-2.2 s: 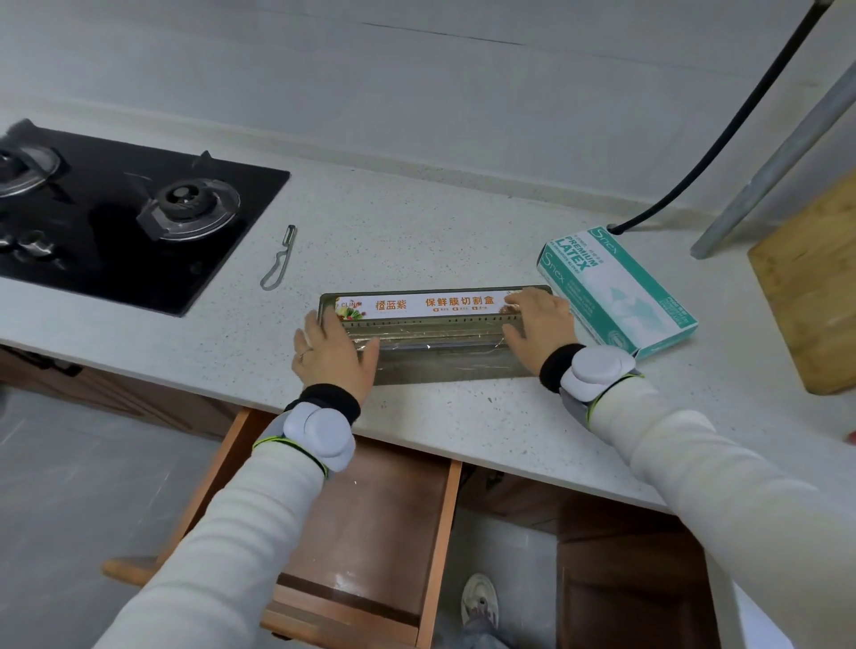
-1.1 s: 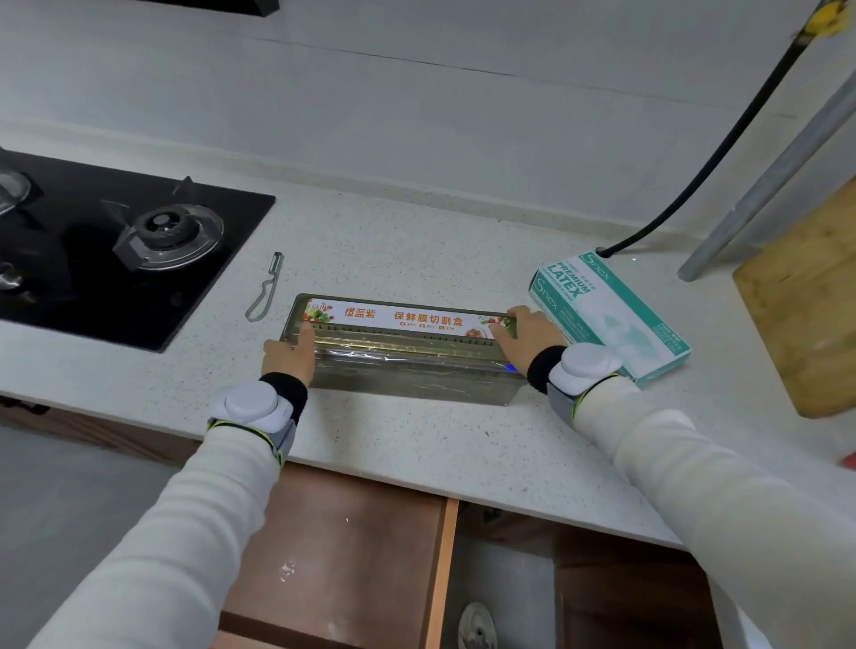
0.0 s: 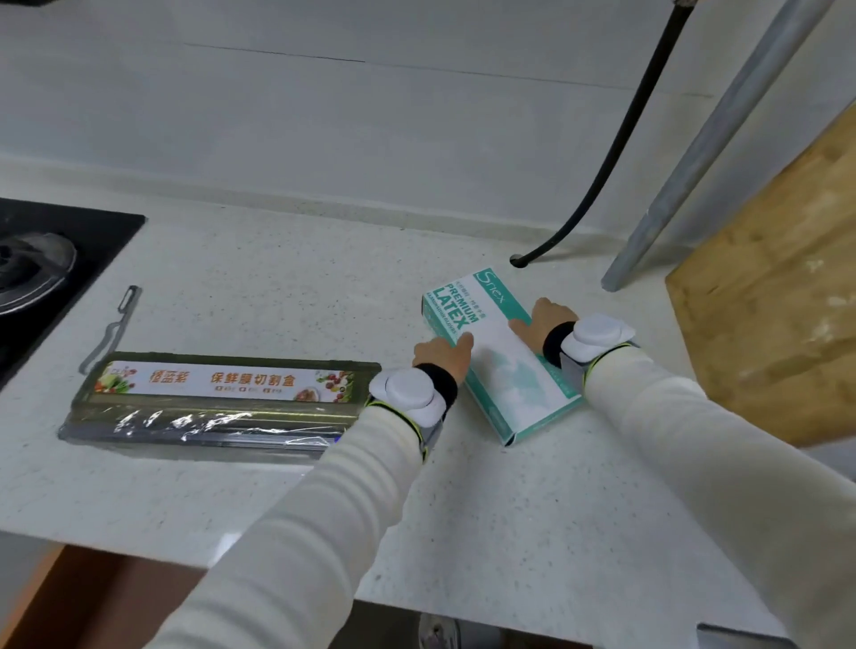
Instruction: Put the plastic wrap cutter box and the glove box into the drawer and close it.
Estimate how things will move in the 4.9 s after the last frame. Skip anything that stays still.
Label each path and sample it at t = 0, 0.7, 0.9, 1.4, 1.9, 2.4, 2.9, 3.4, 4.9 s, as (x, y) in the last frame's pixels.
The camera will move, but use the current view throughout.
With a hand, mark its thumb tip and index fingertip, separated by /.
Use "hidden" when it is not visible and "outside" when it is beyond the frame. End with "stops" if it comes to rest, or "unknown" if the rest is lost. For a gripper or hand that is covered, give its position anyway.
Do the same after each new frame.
white and teal latex glove box: (503, 353) (506, 359) (511, 349) (361, 338) outside outside outside (199, 625) (238, 565)
left hand: (466, 332)/(447, 354) (475, 344)/(444, 362) (476, 339)/(449, 350) (310, 340)/(274, 334) outside outside outside outside (204, 594)/(213, 590)
right hand: (510, 318)/(537, 321) (509, 336)/(548, 332) (516, 337)/(537, 328) (377, 338)/(391, 287) outside outside/(54, 594) outside/(83, 618) (169, 634)/(176, 581) (215, 581)/(206, 540)

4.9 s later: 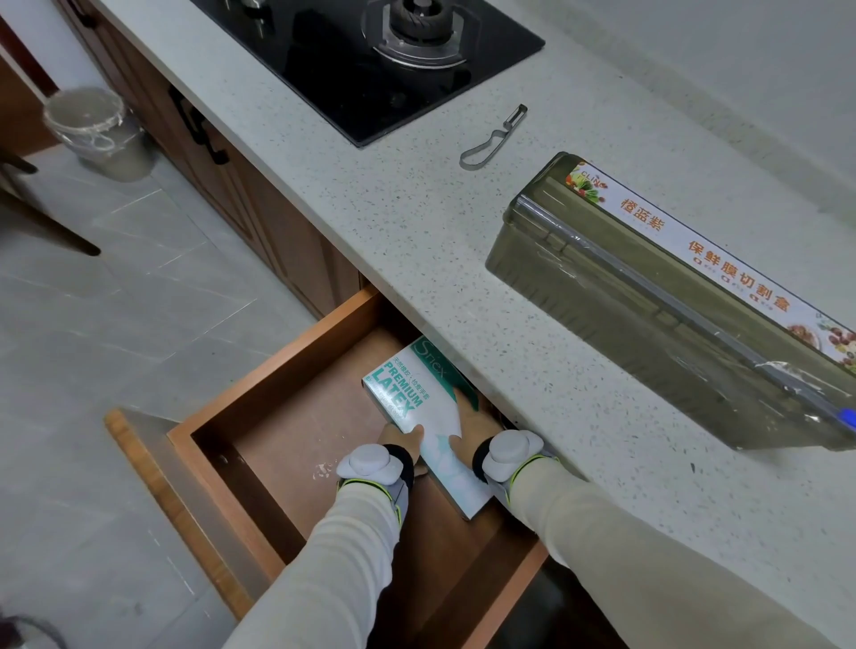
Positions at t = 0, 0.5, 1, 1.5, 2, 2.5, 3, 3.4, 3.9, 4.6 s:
olive plastic wrap cutter box: (679, 301) (679, 301) (679, 301) (679, 301) (679, 301) (685, 306) (665, 307) (563, 301) (367, 389) (355, 496)
white and teal latex glove box: (437, 423) (435, 423) (441, 427) (454, 431) stops
right hand: (451, 428)/(450, 386) (443, 425)/(449, 379) (431, 397)/(431, 349) (540, 266)/(525, 223) (715, 216)/(703, 200) (710, 237)/(757, 269) (674, 239)/(738, 267) (593, 228)/(595, 261) (362, 325)/(395, 316) (354, 467)/(370, 415)

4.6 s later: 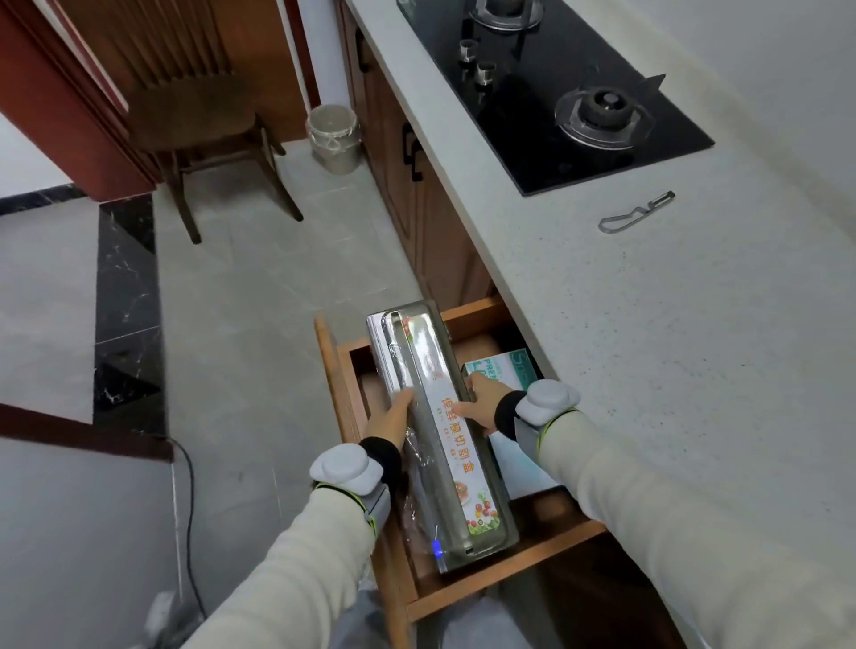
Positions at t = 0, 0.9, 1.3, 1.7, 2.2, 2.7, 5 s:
olive plastic wrap cutter box: (439, 431) (445, 452) (435, 459) (437, 449) (435, 448) (436, 447) (535, 399)
left hand: (409, 384)/(399, 407) (416, 403)/(407, 430) (401, 412)/(394, 441) (404, 401)/(406, 433) (405, 401)/(408, 436) (416, 385)/(397, 408) unknown
right hand: (449, 406)/(468, 382) (457, 430)/(470, 411) (435, 422)/(457, 416) (437, 413)/(459, 403) (440, 415)/(457, 405) (458, 408)/(476, 397) unknown

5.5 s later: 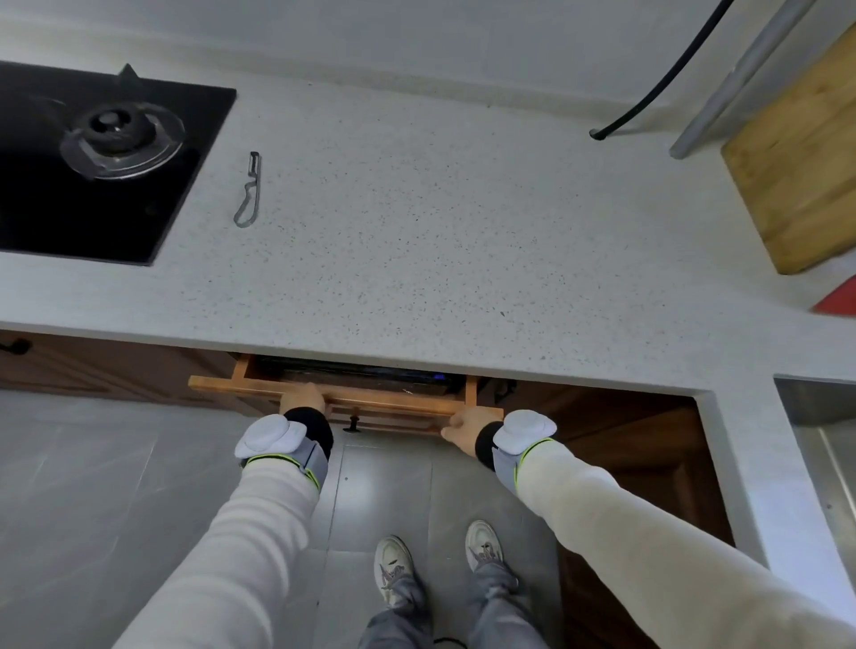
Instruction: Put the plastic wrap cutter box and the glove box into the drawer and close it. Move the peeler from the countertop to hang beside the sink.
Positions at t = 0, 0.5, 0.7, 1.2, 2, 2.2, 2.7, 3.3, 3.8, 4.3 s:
wooden drawer: (350, 391) (352, 378) (355, 377) (361, 373) (360, 376) (360, 376) (360, 376) hidden hidden hidden
left hand: (317, 393)/(314, 400) (302, 346)/(303, 369) (283, 338)/(295, 366) (285, 328)/(295, 355) (292, 326)/(299, 353) (313, 328)/(320, 356) (255, 268)/(271, 282) (232, 194)/(219, 200) (252, 208)/(257, 206) (253, 217)/(258, 221)
right hand: (443, 429)/(455, 440) (442, 410)/(453, 404) (441, 404)/(451, 389) (436, 401)/(446, 377) (432, 398)/(443, 383) (419, 388)/(427, 396) (347, 289)/(351, 301) (292, 192)/(295, 210) (263, 198)/(272, 196) (269, 216)/(272, 227)

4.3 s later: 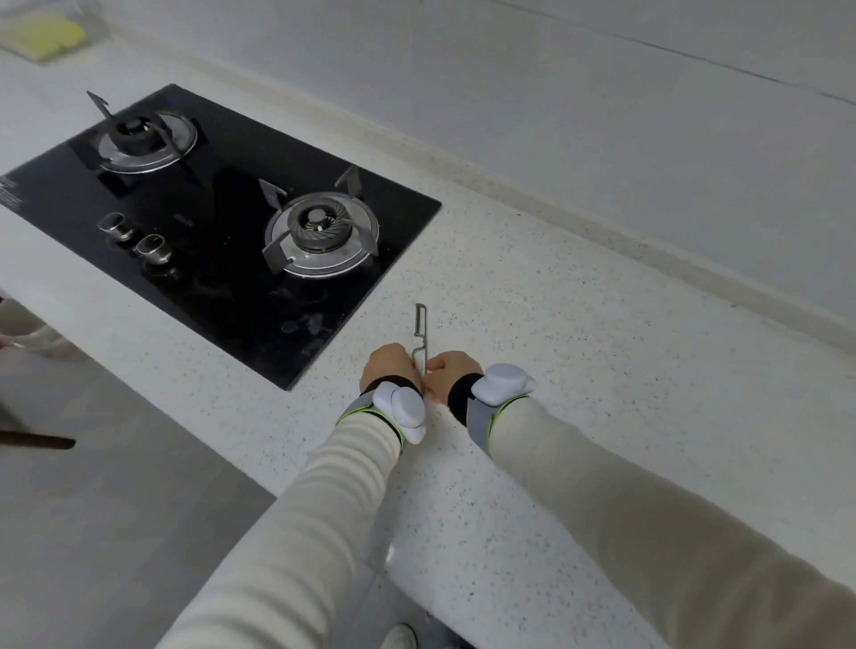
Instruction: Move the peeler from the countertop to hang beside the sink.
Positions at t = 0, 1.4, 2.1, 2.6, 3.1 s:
metal peeler: (421, 341) (817, 585) outside outside outside
left hand: (407, 371)/(410, 373) (852, 610)/(832, 604) outside outside outside
right hand: (424, 378)/(422, 384) outside/(832, 620) outside outside outside

